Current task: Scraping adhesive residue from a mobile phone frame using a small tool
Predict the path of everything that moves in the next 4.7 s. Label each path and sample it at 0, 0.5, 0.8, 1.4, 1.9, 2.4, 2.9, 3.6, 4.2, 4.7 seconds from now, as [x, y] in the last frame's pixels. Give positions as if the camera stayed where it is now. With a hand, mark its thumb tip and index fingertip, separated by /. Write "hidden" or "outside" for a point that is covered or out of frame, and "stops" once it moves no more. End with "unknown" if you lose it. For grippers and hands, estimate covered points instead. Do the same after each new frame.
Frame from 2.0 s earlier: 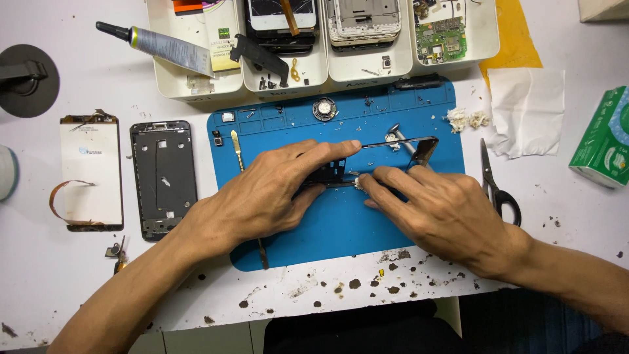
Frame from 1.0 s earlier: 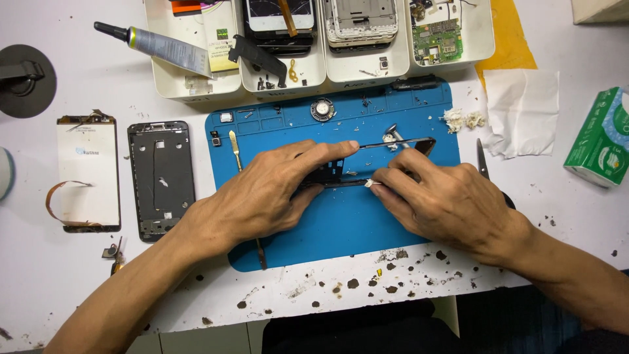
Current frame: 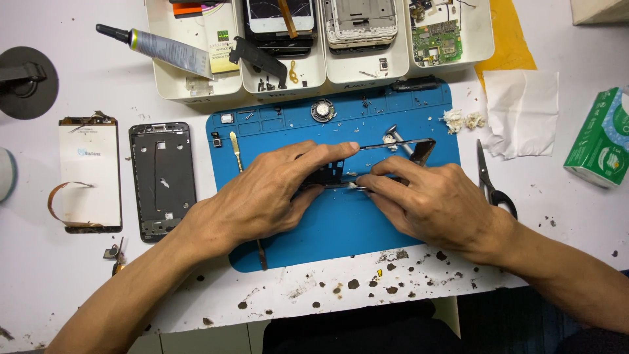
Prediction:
small metal scraping tool: [368, 188] [385, 183] [388, 188] [380, 191] [384, 181] [385, 182] hidden hidden hidden hidden
shredded white tissue wad: [353, 185] [360, 186] [361, 185] [359, 185] [368, 178] [368, 179] [367, 179] [366, 178] [367, 182] [371, 183]
right hand: [371, 188]/[362, 179] [407, 196]/[377, 163] [413, 201]/[378, 172] [398, 201]/[378, 185] [402, 185]/[382, 171] [410, 196]/[385, 176] [407, 194]/[381, 176] [411, 186]/[384, 168] [406, 198]/[377, 177] [406, 197]/[384, 179]

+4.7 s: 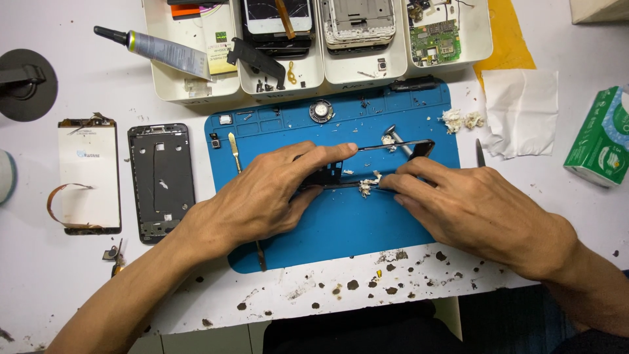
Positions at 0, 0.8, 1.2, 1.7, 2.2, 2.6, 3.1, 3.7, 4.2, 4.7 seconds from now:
right hand: [404, 197]/[382, 180] [403, 196]/[381, 181] [414, 188]/[392, 180] [423, 179]/[393, 178] [413, 180]/[387, 182] [399, 183]/[381, 180] [401, 186]/[381, 181] [404, 188]/[385, 185] [401, 184]/[381, 183] [397, 184]/[377, 182]

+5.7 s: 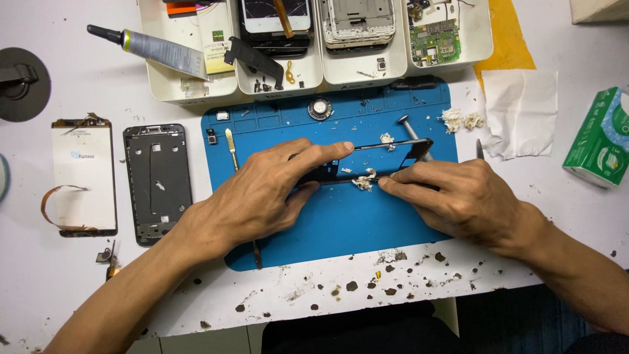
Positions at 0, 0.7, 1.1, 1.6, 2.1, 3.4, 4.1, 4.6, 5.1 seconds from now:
left hand: [314, 186]/[348, 144] [313, 186]/[347, 144] [313, 186]/[347, 144] [314, 185]/[348, 144] [314, 184]/[347, 144] [308, 181]/[351, 153] [297, 187]/[352, 160] [300, 187]/[352, 158] [302, 186]/[351, 157]

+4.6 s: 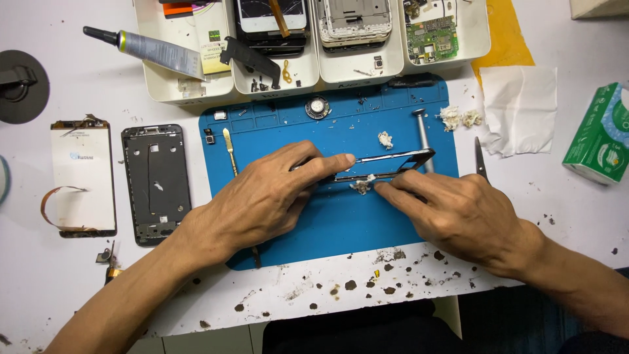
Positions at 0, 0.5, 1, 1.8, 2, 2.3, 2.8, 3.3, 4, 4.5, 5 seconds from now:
left hand: [298, 187]/[348, 157] [300, 185]/[348, 156] [299, 186]/[348, 155] [308, 183]/[348, 153] [309, 182]/[348, 152] [309, 183]/[348, 151] [309, 182]/[348, 150] [314, 181]/[345, 142] stops

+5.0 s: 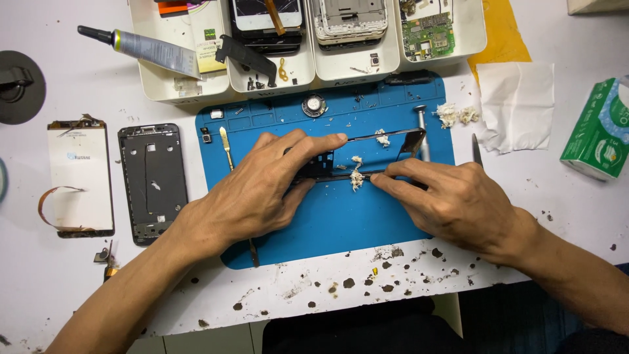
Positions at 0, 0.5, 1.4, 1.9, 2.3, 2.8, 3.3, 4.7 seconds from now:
right hand: [396, 186]/[376, 178] [399, 182]/[373, 177] [391, 187]/[375, 179] [401, 190]/[374, 177] [398, 184]/[373, 175] [399, 180]/[372, 175] [415, 176]/[378, 176] [400, 179]/[373, 176]

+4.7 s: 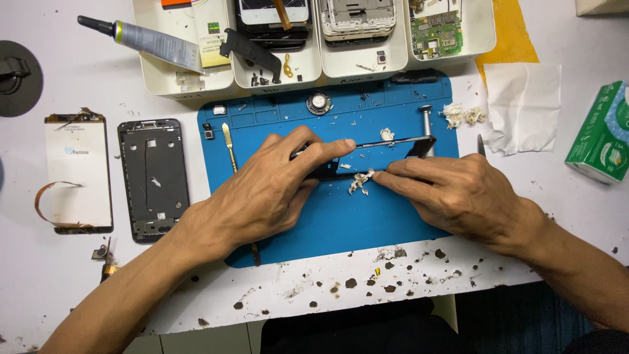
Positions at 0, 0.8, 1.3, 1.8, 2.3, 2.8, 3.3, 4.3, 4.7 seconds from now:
black phone frame: [362, 160] [361, 157] [359, 156] [357, 156] [356, 156] [357, 155] [357, 156] [357, 157] [351, 145]
small metal scraping tool: hidden hidden [381, 175] [378, 174] [384, 176] [394, 174] [386, 175] [404, 177] [415, 190]
shredded white tissue wad: [360, 181] [359, 181] [354, 183] [347, 182] [347, 181] [351, 181] [354, 177] [378, 180] [373, 175]
left hand: [309, 177]/[349, 144] [315, 178]/[349, 138] [315, 180]/[347, 135] [315, 181]/[345, 132] [315, 182]/[346, 130] [317, 184]/[345, 131] [316, 182]/[346, 131] [316, 178]/[349, 135] [300, 161]/[332, 130]
right hand: [404, 180]/[377, 176] [407, 176]/[376, 174] [402, 179]/[370, 179] [394, 177]/[365, 179] [392, 177]/[364, 178] [413, 187]/[390, 176] [398, 190]/[372, 177] [414, 194]/[393, 180] [423, 200]/[407, 185]

